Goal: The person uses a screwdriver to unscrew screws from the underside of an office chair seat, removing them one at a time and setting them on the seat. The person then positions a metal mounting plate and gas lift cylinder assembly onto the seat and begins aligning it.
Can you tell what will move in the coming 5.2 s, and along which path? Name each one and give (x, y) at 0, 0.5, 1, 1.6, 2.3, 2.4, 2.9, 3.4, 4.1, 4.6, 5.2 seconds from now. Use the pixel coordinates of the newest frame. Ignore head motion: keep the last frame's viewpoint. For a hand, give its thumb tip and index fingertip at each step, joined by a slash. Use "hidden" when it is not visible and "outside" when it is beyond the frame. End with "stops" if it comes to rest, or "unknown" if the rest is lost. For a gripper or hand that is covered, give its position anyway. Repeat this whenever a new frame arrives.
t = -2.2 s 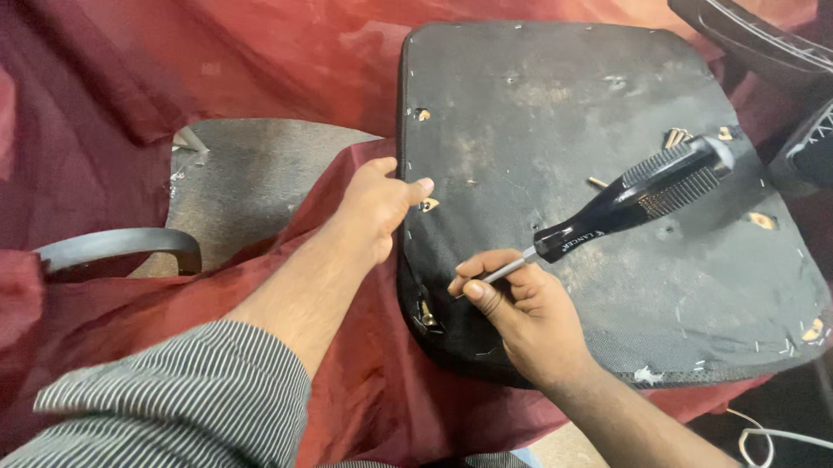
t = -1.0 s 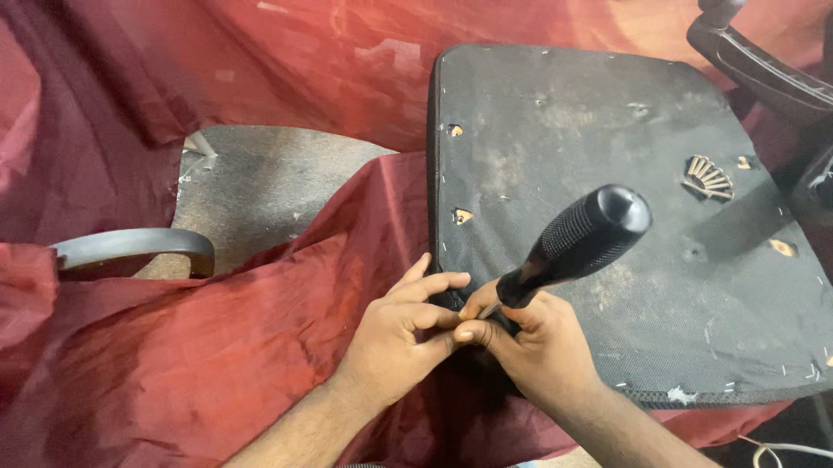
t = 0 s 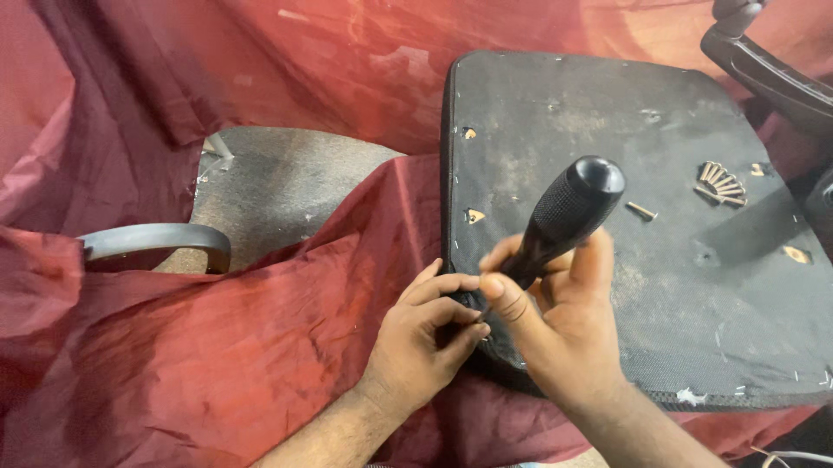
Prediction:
black-handled screwdriver: (549, 234) (545, 224) (532, 233) (537, 241) (488, 221) (494, 231) (512, 232) (528, 217) (541, 213) (547, 210) (547, 211)
left hand: (484, 330)/(472, 323) (485, 334)/(472, 326) (482, 337)/(471, 324) (490, 341)/(479, 324) (481, 327)/(484, 307) (480, 325)/(485, 302) (475, 324)/(468, 308) stops
right hand: (487, 284)/(545, 219) (525, 233)/(590, 160) (516, 247)/(569, 170) (496, 279)/(576, 188) (469, 311)/(487, 301) (470, 315)/(485, 307) (470, 310)/(475, 301) (485, 303)/(482, 273) (476, 299)/(487, 289) stops

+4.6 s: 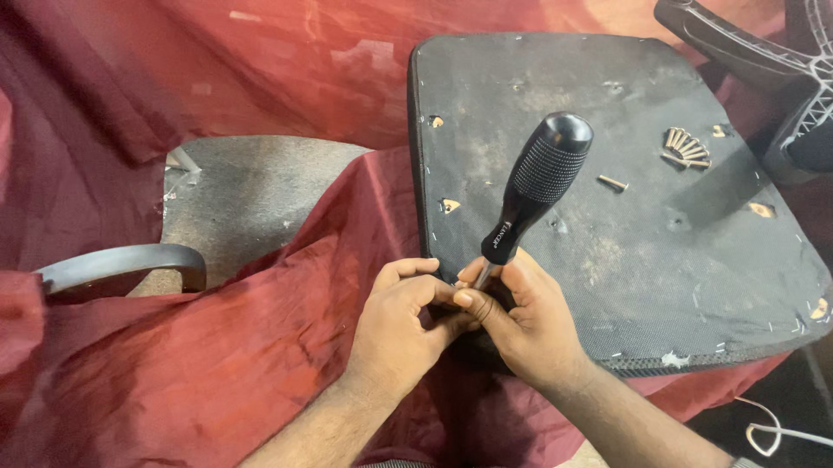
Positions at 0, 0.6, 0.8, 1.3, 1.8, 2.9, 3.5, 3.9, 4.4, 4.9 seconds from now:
black-handled screwdriver: (526, 202) (526, 203) (524, 201) (524, 207) (521, 210) (484, 236) (515, 205) (506, 212) (511, 217) (501, 214)
right hand: (459, 295)/(469, 282) (457, 296)/(473, 281) (459, 297)/(472, 281) (457, 296)/(469, 281) (454, 301)/(470, 283) (453, 306)/(459, 289) (479, 294)/(467, 263) (462, 308)/(470, 283) (478, 300)/(469, 287) (458, 306)/(471, 289)

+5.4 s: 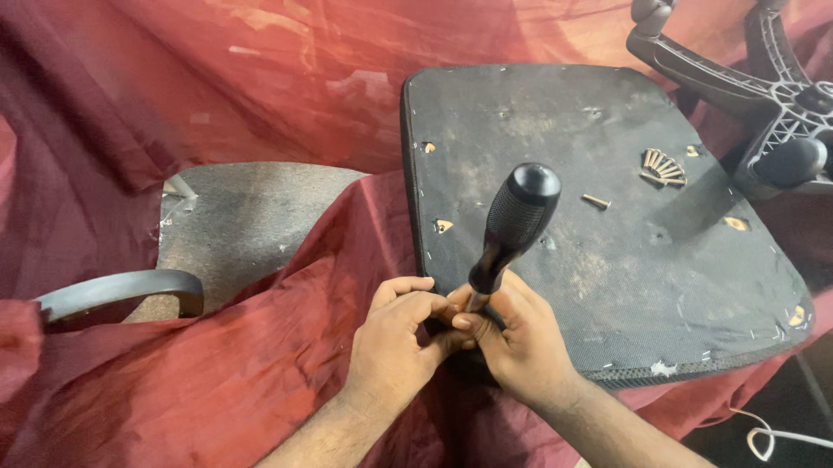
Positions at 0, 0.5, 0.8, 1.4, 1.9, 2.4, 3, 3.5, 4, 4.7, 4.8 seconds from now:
black-handled screwdriver: (506, 238) (509, 225) (501, 224) (525, 228) (504, 232) (510, 223) (509, 225) (521, 228) (498, 226) (512, 217) (518, 215)
right hand: (461, 317)/(460, 306) (469, 315)/(460, 264) (453, 321)/(460, 296) (473, 313)/(466, 276) (454, 321)/(464, 297) (471, 311)/(466, 290) (456, 317)/(467, 301) (469, 313)/(464, 289) (453, 319)/(462, 301) (471, 310)/(461, 285) (471, 310)/(459, 282)

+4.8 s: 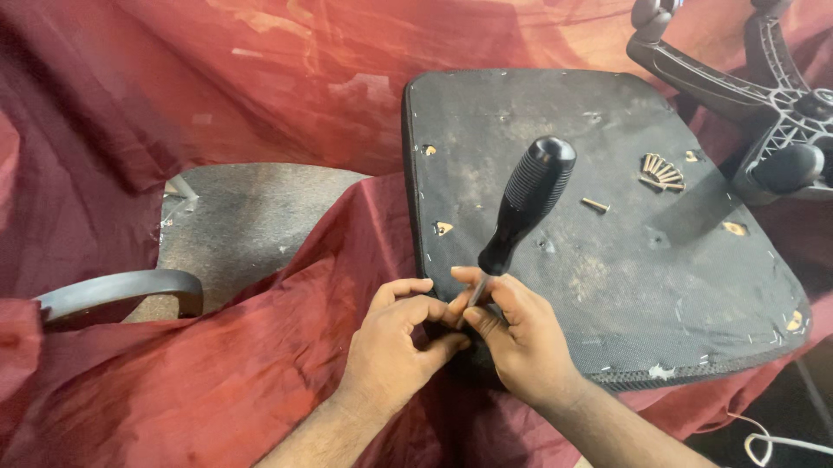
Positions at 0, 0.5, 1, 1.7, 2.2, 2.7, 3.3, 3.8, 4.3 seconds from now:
black-handled screwdriver: (518, 218) (508, 228) (510, 230) (484, 242) (482, 229) (508, 224) (505, 240) (508, 228) (493, 221)
right hand: (470, 312)/(459, 284) (453, 319)/(454, 297) (462, 317)/(448, 279) (458, 316)/(446, 287) (446, 317)/(455, 304) (469, 313)/(453, 270) (452, 319)/(451, 286) (469, 316)/(457, 283) (453, 325)/(454, 290)

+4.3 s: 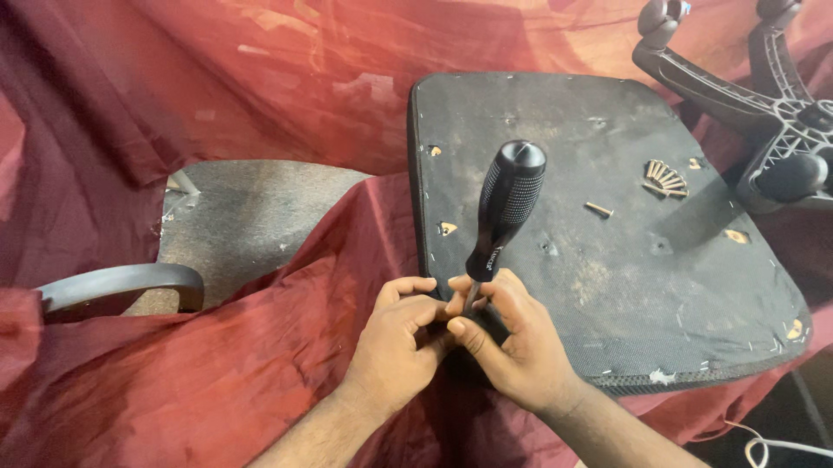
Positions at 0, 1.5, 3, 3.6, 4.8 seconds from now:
black-handled screwdriver: (498, 221) (533, 248) (544, 261) (540, 252) (535, 259)
left hand: (455, 337)/(455, 319) (453, 337)/(462, 307) (460, 339)/(449, 303) (455, 338)/(446, 311) (454, 335)/(454, 301)
right hand: (456, 324)/(458, 289) (460, 316)/(449, 292) (455, 318)/(435, 282) (455, 315)/(435, 279) (452, 319)/(429, 273)

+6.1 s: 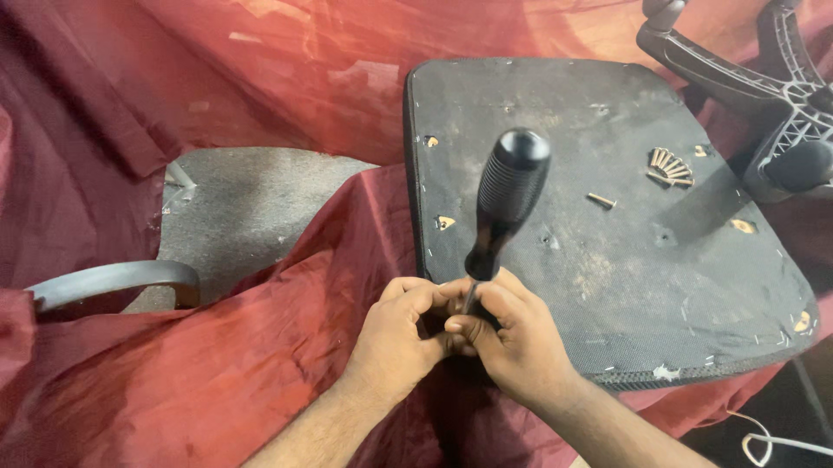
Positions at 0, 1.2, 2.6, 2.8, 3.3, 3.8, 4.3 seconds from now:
black-handled screwdriver: (500, 216) (484, 212) (536, 217) (530, 220) (508, 243) (496, 219) (514, 236)
left hand: (463, 342)/(451, 304) (458, 336)/(463, 310) stops
right hand: (455, 323)/(447, 297) (457, 318)/(460, 307) (470, 312)/(469, 307) (466, 313)/(460, 309) (452, 325)/(448, 296) (465, 317)/(462, 303) (455, 321)/(460, 312)

